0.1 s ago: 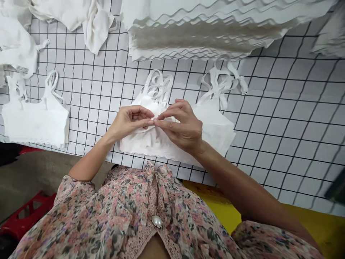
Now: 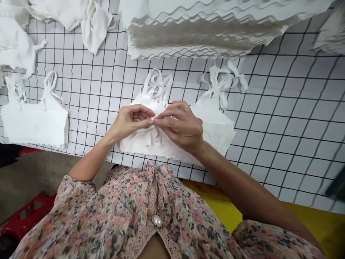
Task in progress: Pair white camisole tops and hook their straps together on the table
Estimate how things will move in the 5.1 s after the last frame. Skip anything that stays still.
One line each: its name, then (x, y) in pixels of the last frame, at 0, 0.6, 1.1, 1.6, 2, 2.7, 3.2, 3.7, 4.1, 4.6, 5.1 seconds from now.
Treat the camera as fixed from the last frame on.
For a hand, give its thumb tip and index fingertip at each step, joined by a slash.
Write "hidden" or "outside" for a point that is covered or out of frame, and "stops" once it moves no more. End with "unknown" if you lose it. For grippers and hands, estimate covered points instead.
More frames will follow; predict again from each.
small stack of white camisole tops: (175, 135) (177, 135) (179, 141) (177, 141) (176, 141) (174, 142) (174, 139) (174, 132) (176, 131) (175, 129) (175, 128)
left hand: (157, 123)/(153, 118) (156, 123)/(155, 114) (157, 123)/(154, 121) (157, 123)/(156, 121) (158, 123)/(158, 121) (158, 126)/(155, 125) (152, 135)/(147, 126) (133, 124)/(124, 127) (130, 125)/(128, 125) (127, 124)/(125, 124) (122, 89)/(126, 92)
right hand: (157, 122)/(153, 125) (157, 121)/(158, 124) (162, 125)/(162, 131) (158, 126)/(162, 130) (157, 126)/(163, 131) (159, 121)/(162, 127) (176, 125)/(170, 122) unknown

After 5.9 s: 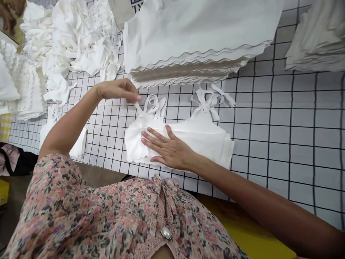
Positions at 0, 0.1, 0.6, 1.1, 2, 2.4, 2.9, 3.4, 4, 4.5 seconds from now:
left hand: (142, 104)/(132, 105) (146, 94)/(135, 95) (148, 85)/(138, 90) (132, 122)/(131, 121) (141, 87)/(142, 81) (145, 90)/(140, 88) (135, 129)/(141, 122) (136, 132)/(129, 125) (151, 152)/(149, 144) (148, 154)/(155, 140)
right hand: (149, 158)/(138, 142) (149, 159)/(139, 142) (149, 160)/(141, 139) (149, 159)/(139, 140) (149, 160)/(140, 141) (149, 160)/(140, 141) (149, 157)/(140, 138) (208, 149)/(217, 130) (189, 157)/(193, 140) (191, 165)/(195, 144)

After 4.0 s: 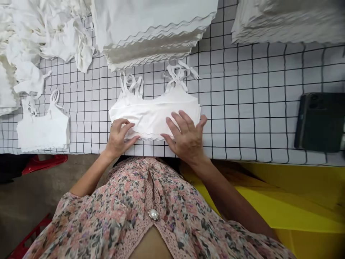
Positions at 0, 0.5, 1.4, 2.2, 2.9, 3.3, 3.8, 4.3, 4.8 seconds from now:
left hand: (135, 131)/(132, 125) (132, 134)/(135, 119) (171, 81)/(171, 85) (188, 55)/(181, 59) outside (181, 83)/(194, 81) (183, 93)/(176, 98) (168, 98)/(167, 101) (163, 111)/(159, 111)
right hand: (168, 131)/(168, 116) (169, 138)/(170, 118) (178, 86)/(175, 87) (170, 103)/(163, 94) (170, 102)/(162, 95) (194, 89)/(183, 93) (183, 93)/(185, 96) (172, 95)/(173, 98) (166, 101)/(168, 104)

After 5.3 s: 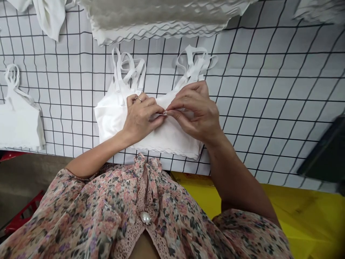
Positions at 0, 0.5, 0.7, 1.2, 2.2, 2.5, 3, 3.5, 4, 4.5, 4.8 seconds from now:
small stack of white camisole tops: (151, 128) (151, 128) (151, 128) (152, 128) (151, 122) (151, 121) (149, 120) (149, 117) (149, 117) (147, 116) (147, 111)
left hand: (163, 112)/(159, 115) (163, 113)/(160, 115) (164, 113)/(160, 115) (165, 113)/(161, 115) (160, 111)/(158, 110) (161, 112)/(158, 99) (136, 136)/(133, 111) (133, 130)/(138, 109) (135, 124)/(122, 99) (149, 124)/(149, 101) (103, 117)/(90, 109)
right hand: (165, 111)/(165, 114) (163, 114)/(165, 114) (163, 114)/(166, 116) (167, 110)/(170, 115) (193, 58)/(210, 60) (193, 42)/(209, 51) (200, 116)/(202, 126) (194, 122)/(193, 122) (166, 127)/(192, 103) (150, 125)/(161, 100) (186, 119)/(202, 115)

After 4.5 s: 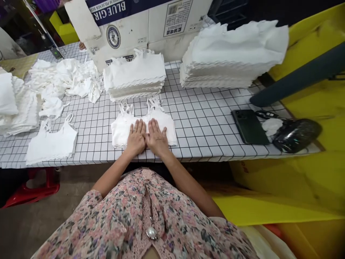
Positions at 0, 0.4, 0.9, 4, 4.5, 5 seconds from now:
small stack of white camisole tops: (144, 129) (143, 127) (144, 126) (154, 39) (136, 138) (135, 142)
left hand: (146, 134)/(143, 122) (117, 133)/(109, 130) (126, 128)/(118, 125) (98, 46)/(95, 30) (111, 134)/(104, 127) (138, 124)/(141, 123)
right hand: (146, 132)/(150, 120) (167, 128)/(177, 127) (161, 127)/(170, 122) unknown

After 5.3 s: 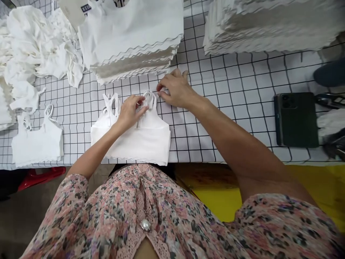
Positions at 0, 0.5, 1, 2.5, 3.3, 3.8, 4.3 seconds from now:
left hand: (144, 108)/(144, 102) (98, 130)/(95, 125) (100, 141)/(99, 141) (94, 138)/(94, 138) (94, 138)/(92, 139) (96, 137)/(94, 137) (96, 138)/(95, 138)
right hand: (156, 94)/(160, 95) (175, 118)/(181, 125) (161, 146)/(163, 150) (156, 144)/(154, 144) (131, 146)/(130, 144) (166, 139)/(165, 132) (166, 135)/(170, 139)

